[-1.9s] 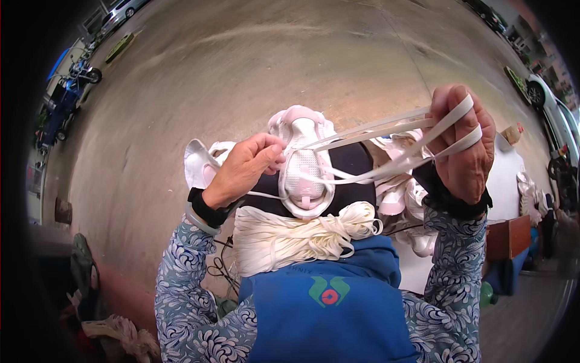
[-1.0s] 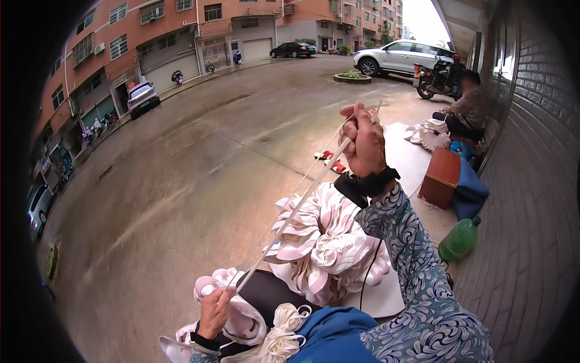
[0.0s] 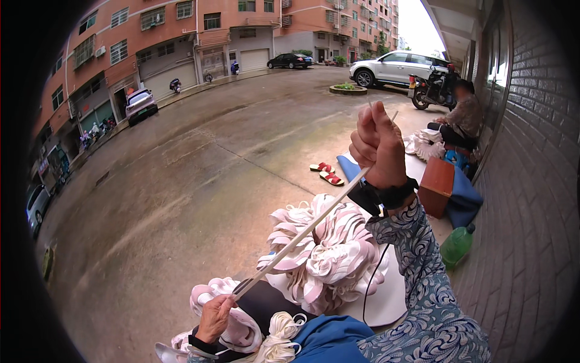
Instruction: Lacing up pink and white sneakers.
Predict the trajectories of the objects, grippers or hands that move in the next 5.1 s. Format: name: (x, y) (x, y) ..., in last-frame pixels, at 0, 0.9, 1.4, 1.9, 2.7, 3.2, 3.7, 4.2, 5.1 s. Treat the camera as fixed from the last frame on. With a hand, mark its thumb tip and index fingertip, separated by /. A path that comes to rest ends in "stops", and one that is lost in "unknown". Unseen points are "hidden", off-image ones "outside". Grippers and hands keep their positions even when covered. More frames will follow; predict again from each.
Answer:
pink and white sneaker upper: (234, 322) (232, 325) (219, 314) stops
flat white shoelace: (304, 233) (314, 266) (279, 295) (255, 313) (215, 324) (235, 327) (230, 335) (231, 327) (227, 314)
left hand: (231, 298)/(236, 301) (229, 310)/(233, 306) (223, 317)/(247, 328) (218, 306)/(236, 304) (215, 337)/(227, 342) (233, 334)/(244, 342) (224, 337)/(216, 327) (242, 338)/(249, 341) unknown
right hand: (380, 104)/(359, 118) (472, 121)/(429, 144) unknown

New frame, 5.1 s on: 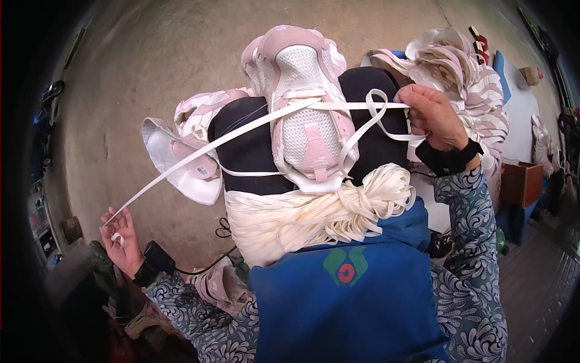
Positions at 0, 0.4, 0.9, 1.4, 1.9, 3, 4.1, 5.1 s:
left hand: (103, 226)/(104, 224) (98, 249)/(97, 249) (167, 180)/(175, 164) (254, 148)/(257, 152) (257, 136)/(260, 141) (264, 107)/(265, 115) (273, 100)/(272, 111) (289, 124)/(276, 97)
right hand: (402, 92)/(398, 102) (409, 85)/(408, 83) (365, 153)/(363, 138) (406, 131)/(406, 121) (375, 142)/(372, 134) (350, 102)/(348, 96) (345, 95)/(351, 95) (343, 121)/(346, 104)

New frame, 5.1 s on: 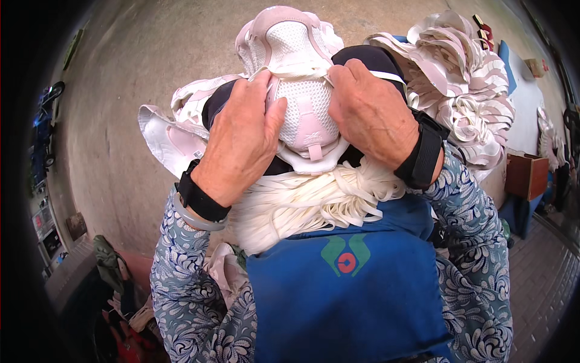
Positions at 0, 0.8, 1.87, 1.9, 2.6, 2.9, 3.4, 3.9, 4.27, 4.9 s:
flat white shoelace: (301, 73) (294, 69) (286, 69) (287, 69) (277, 74) (272, 76) (312, 208) (369, 130) (345, 133) (342, 137)
left hand: (279, 102)/(266, 75) (259, 83)/(259, 78) (268, 77)/(262, 79) (270, 78)/(263, 78) (264, 87)/(263, 81) (251, 91)/(245, 91) (333, 108)/(345, 141) (425, 292)/(420, 280) (285, 113)/(280, 109) (269, 86)/(268, 94)
right hand: (337, 99)/(339, 80) (329, 94)/(324, 82) (286, 89)/(292, 87) (286, 89)/(292, 86) (284, 89)/(293, 88) (293, 94)/(303, 93) (339, 329)/(336, 312) (355, 140)/(328, 158) (358, 178)/(346, 194) (356, 227)/(350, 242)

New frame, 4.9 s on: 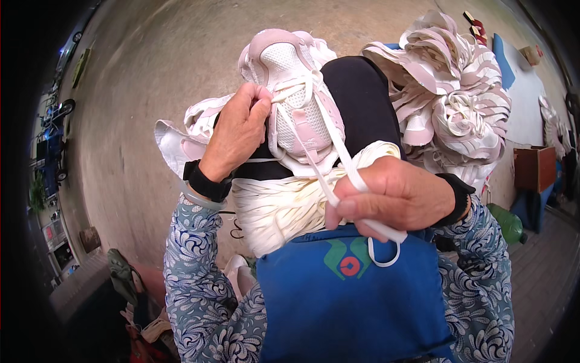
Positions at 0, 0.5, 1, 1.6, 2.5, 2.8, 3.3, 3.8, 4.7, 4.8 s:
flat white shoelace: (331, 136) (291, 160) (301, 166) (292, 164) (292, 170) (292, 171) (285, 172) (293, 170) (284, 165) (296, 169)
left hand: (269, 99)/(268, 106) (300, 114)/(318, 139) (281, 150)/(268, 167) (277, 98)/(271, 88) (267, 124)/(257, 138) (286, 161)/(267, 162) (282, 168)/(275, 170) (286, 175)/(280, 185) (284, 182)/(317, 192) (301, 196)/(318, 199)
right hand: (341, 206)/(341, 227) (283, 304)/(292, 297) (301, 273)/(326, 242) (321, 121)/(296, 95) (329, 135)/(317, 116) (318, 153)/(310, 144) (307, 174)/(305, 164) (296, 224)/(296, 214) (288, 295)/(280, 286) (289, 294)/(279, 284)

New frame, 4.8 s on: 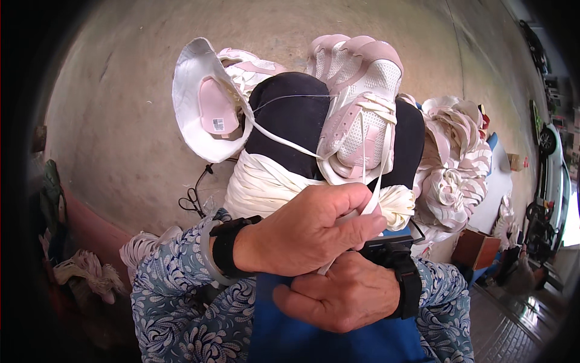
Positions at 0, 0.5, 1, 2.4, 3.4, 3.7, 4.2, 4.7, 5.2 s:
pink and white sneaker upper: (362, 113) (362, 113) (362, 113) (362, 113) (362, 113) (362, 113) (361, 121) (364, 122) (369, 125)
flat white shoelace: (372, 186) (390, 181) (375, 120) (372, 121) (367, 118) (365, 118) (363, 115) (364, 116) (372, 116)
left hand: (374, 214)/(372, 220) (407, 272)/(400, 273) (157, 109)/(171, 144) (289, 125)/(288, 127) (324, 103)/(319, 106) (330, 98)/(324, 102) (335, 100)/(324, 101) (334, 128)/(333, 101) (333, 121)/(349, 109)
right hand: (306, 305)/(303, 294) (389, 158)/(355, 160) (417, 150)/(407, 161) (406, 165)/(407, 160) (394, 138)/(395, 132) (393, 137)/(396, 134) (390, 131)/(391, 127) (375, 148)/(397, 138) (390, 144)/(393, 126)

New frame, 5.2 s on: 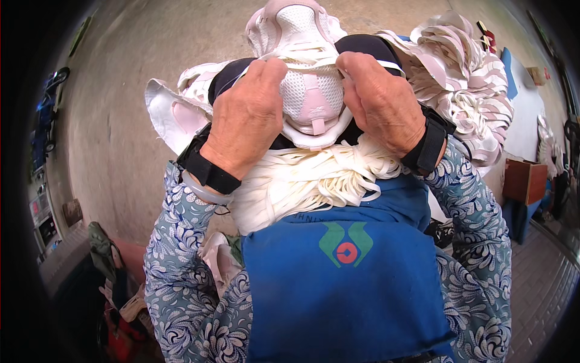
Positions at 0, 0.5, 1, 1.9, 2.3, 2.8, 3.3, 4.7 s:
flat white shoelace: (310, 64) (305, 59) (307, 65) (301, 62) (299, 61) (294, 59) stops
left hand: (274, 88)/(280, 69) (279, 79)/(283, 75) (307, 155)/(312, 147) (280, 96)/(283, 92) (282, 90)/(280, 88) (286, 87)/(280, 79) (284, 85)/(287, 71) (287, 81)/(288, 73)
right hand: (349, 83)/(340, 63) (331, 82)/(327, 74) (345, 185)/(345, 178) (334, 81)/(330, 74) (329, 82)/(335, 79) (321, 79)/(317, 70) (319, 73)/(312, 66) (315, 77)/(311, 67)

